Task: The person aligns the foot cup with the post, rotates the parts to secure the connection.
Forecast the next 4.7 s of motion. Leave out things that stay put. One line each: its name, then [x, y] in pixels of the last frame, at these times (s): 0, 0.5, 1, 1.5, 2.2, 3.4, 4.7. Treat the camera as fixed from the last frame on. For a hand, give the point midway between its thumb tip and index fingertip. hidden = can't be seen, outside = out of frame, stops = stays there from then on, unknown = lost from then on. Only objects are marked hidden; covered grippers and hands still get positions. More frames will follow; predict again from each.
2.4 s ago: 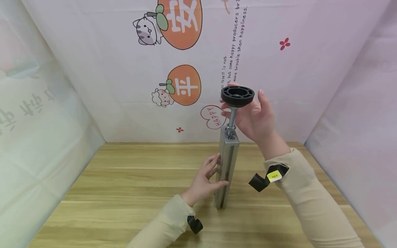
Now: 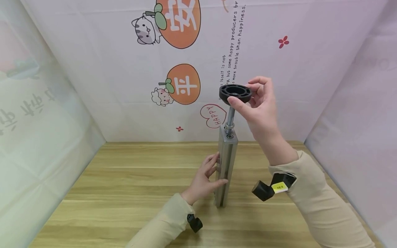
right hand: [243, 92] [243, 92] [239, 81] [240, 83] [239, 84] [234, 94] [245, 83]

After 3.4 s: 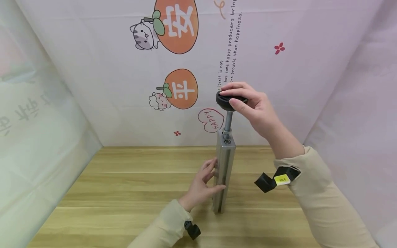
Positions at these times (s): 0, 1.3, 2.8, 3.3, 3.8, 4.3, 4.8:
right hand: [231, 99] [242, 89] [242, 92] [242, 92] [238, 94] [236, 96] [232, 102]

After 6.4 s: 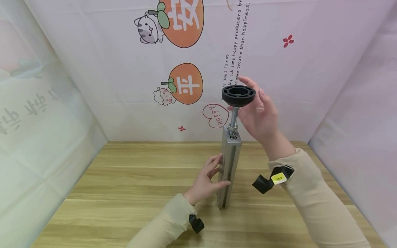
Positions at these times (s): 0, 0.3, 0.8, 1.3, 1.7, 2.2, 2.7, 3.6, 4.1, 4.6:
right hand: [252, 83] [247, 85] [248, 90] [246, 90] [247, 89] [245, 91] [243, 95] [248, 83] [245, 91] [248, 91]

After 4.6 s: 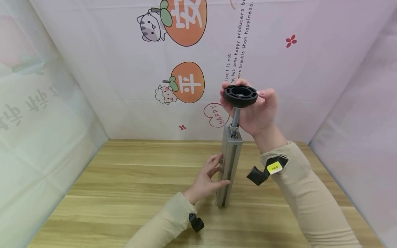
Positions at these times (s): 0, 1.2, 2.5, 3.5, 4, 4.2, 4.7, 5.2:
right hand: [251, 90] [250, 89] [241, 92] [247, 94] [248, 86] stops

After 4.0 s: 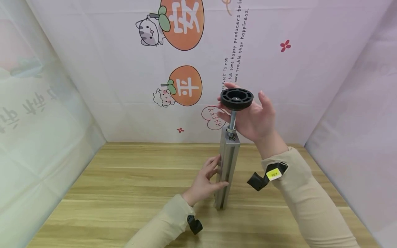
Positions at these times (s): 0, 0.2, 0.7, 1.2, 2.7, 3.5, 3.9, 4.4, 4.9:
right hand: [244, 89] [243, 88] [243, 87] [245, 89] [237, 93] [247, 94] [247, 89] [242, 90] [242, 91]

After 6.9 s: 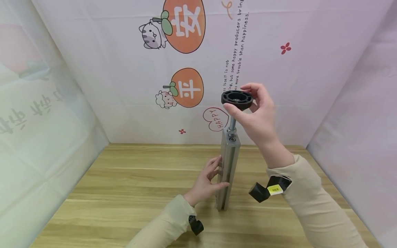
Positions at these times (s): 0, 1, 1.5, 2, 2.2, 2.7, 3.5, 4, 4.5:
right hand: [237, 97] [249, 90] [245, 92] [246, 95] [246, 96] [246, 97] [246, 98] [246, 100] [237, 100]

